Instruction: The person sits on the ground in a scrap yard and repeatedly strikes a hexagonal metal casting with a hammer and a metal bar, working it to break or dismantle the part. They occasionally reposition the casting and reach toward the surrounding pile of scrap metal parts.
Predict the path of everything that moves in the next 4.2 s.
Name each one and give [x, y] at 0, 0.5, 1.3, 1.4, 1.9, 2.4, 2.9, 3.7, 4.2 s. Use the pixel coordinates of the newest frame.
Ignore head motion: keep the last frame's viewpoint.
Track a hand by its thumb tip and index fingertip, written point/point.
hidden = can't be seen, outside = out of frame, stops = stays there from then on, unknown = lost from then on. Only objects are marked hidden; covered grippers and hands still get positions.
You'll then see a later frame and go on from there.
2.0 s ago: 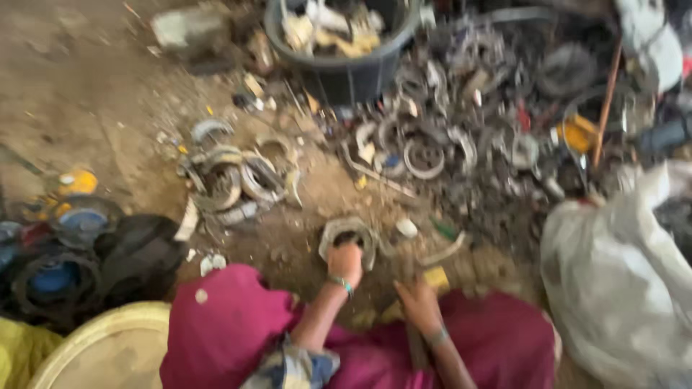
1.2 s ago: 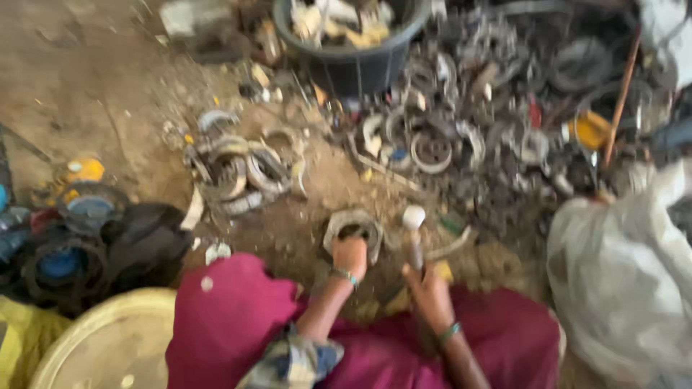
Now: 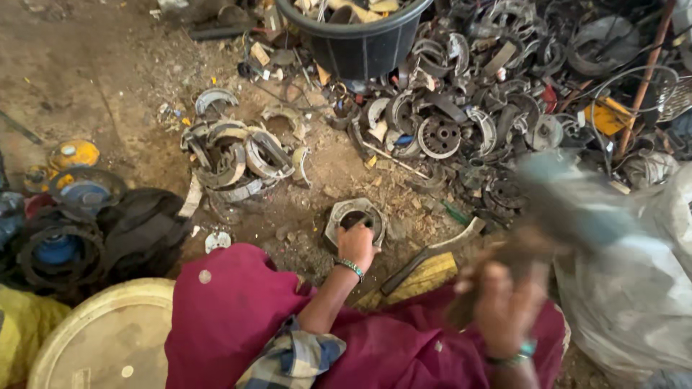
hammer with wooden handle: [527, 246] [447, 250] [455, 251] [509, 249] [417, 252] [530, 249] [447, 249] [451, 240] [409, 261]
left hand: [379, 251]/[369, 243] [372, 240]/[367, 232] [367, 236]/[367, 233] [366, 236]/[367, 235] [365, 235]/[366, 236] [368, 241]/[370, 237] [368, 239]/[369, 236] [368, 235]/[372, 227] [370, 236]/[370, 234]
right hand: [486, 264]/[485, 261] [437, 262]/[438, 257] [445, 269]/[444, 266] [485, 268]/[484, 256] [408, 260]/[417, 262] [493, 263]/[489, 257] [436, 269]/[437, 266] [438, 256]/[441, 261] [404, 275]/[412, 276]

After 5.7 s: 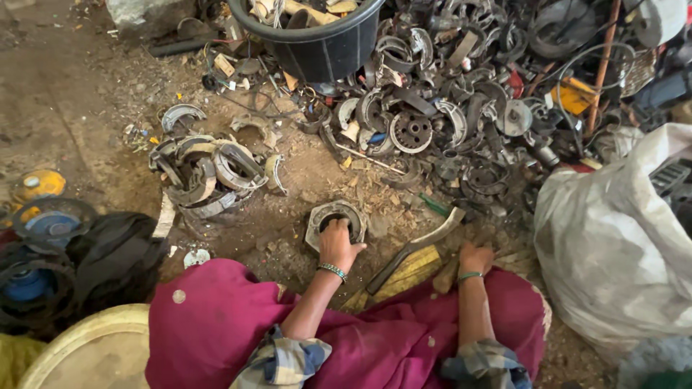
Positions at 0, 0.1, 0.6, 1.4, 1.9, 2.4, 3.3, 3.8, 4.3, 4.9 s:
curved machete blade: [415, 244] [415, 244] [415, 244] [433, 249] [449, 250] [452, 245] [600, 249] [502, 168] [410, 189] [419, 171]
curved metal brake shoe: [337, 221] [337, 222] [338, 217] [325, 214] [326, 212] [330, 211] [347, 211] [348, 211] stops
left hand: [363, 246]/[347, 225] [363, 247]/[345, 222] [354, 243]/[346, 215] [324, 223]/[325, 208] [327, 227]/[316, 209] [329, 227]/[322, 205] [346, 221]/[345, 207] [347, 220]/[347, 208] [346, 215]/[343, 219] [346, 218]/[347, 218]
right hand: [466, 232]/[474, 242] [464, 236]/[473, 244] [436, 238]/[455, 227] [377, 254]/[406, 239] [413, 245]/[406, 251] [403, 258]/[401, 258] [443, 241]/[447, 237] [455, 228]/[449, 227] [410, 241]/[421, 243] [419, 229]/[431, 225]

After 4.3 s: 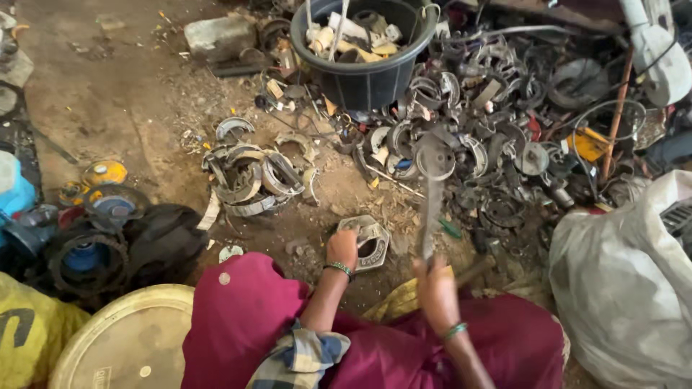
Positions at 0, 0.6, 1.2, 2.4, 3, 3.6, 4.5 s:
curved machete blade: [431, 207] [442, 192] [454, 189] [437, 202] [436, 205] [423, 206] [589, 281]
right hand: [418, 265]/[428, 268] [428, 253]/[439, 251] [432, 254]/[442, 254] [428, 266]/[435, 259] [426, 266]/[437, 265] [421, 269]/[429, 270] [463, 257]/[462, 256]

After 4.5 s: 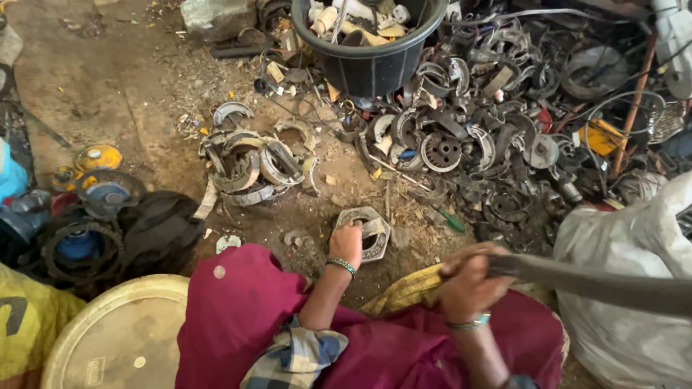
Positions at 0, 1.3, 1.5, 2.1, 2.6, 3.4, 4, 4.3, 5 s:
curved machete blade: [595, 284] [486, 230] [412, 220] [416, 220] [401, 235] [452, 175] [452, 183] [423, 231] [404, 229]
right hand: [465, 255]/[464, 253] [422, 257]/[431, 253] [405, 263]/[419, 257] [411, 265]/[422, 263] [412, 272]/[416, 259] [432, 244]/[445, 237] [432, 251]/[444, 247] [420, 268]/[430, 250] [415, 271]/[423, 255]

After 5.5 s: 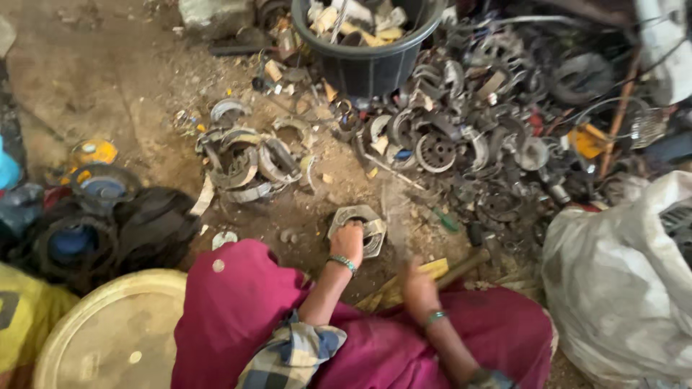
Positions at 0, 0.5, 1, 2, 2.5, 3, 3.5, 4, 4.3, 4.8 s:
curved machete blade: [398, 221] [492, 241] [524, 230] [460, 192] [410, 225] [395, 237] [387, 246] stops
curved metal brake shoe: [367, 227] [366, 228] [366, 230] [365, 228] [364, 227] [362, 232] [350, 236] [351, 231] [327, 215] [320, 212]
left hand: [356, 230]/[358, 228] [357, 230]/[358, 229] [356, 234]/[358, 232] [356, 230]/[356, 233] [354, 229]/[355, 230] [368, 243]/[358, 226] [351, 233]/[344, 232] [363, 238]/[350, 223] [333, 212]/[324, 200] [311, 204]/[305, 202]
right hand: [412, 274]/[419, 251] [423, 253]/[429, 248] [433, 255]/[441, 257] [434, 258]/[447, 251] [403, 277]/[417, 265] [389, 276]/[398, 276] [379, 287]/[390, 286] [377, 290]/[389, 286] [377, 290]/[397, 272] [378, 288]/[392, 277]

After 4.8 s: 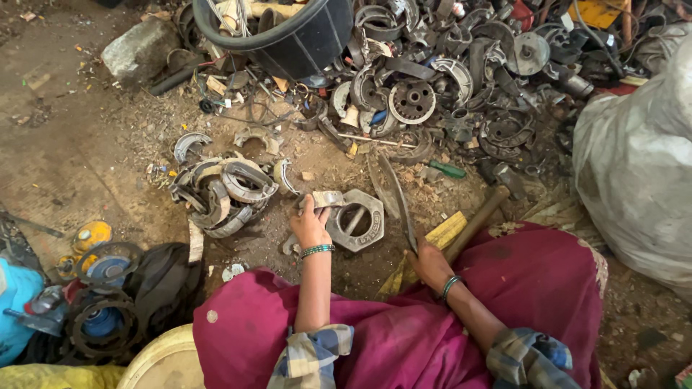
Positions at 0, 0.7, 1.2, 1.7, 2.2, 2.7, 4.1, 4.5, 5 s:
curved machete blade: [403, 207] [399, 196] [460, 161] [448, 126] [431, 105] [401, 117] [490, 122] [395, 132] [385, 168]
curved metal brake shoe: [322, 200] [336, 188] [340, 183] [345, 182] stops
left hand: [309, 196]/[305, 195] [330, 184]/[332, 184] [335, 183]/[332, 186] [341, 183]/[334, 186] stops
right hand: [407, 252]/[419, 236] [407, 241]/[417, 233] [409, 222]/[422, 215] [414, 211]/[426, 204] [420, 204]/[433, 192] [413, 199]/[425, 186] [418, 212]/[434, 202] [405, 210]/[417, 196] [402, 217]/[413, 205]

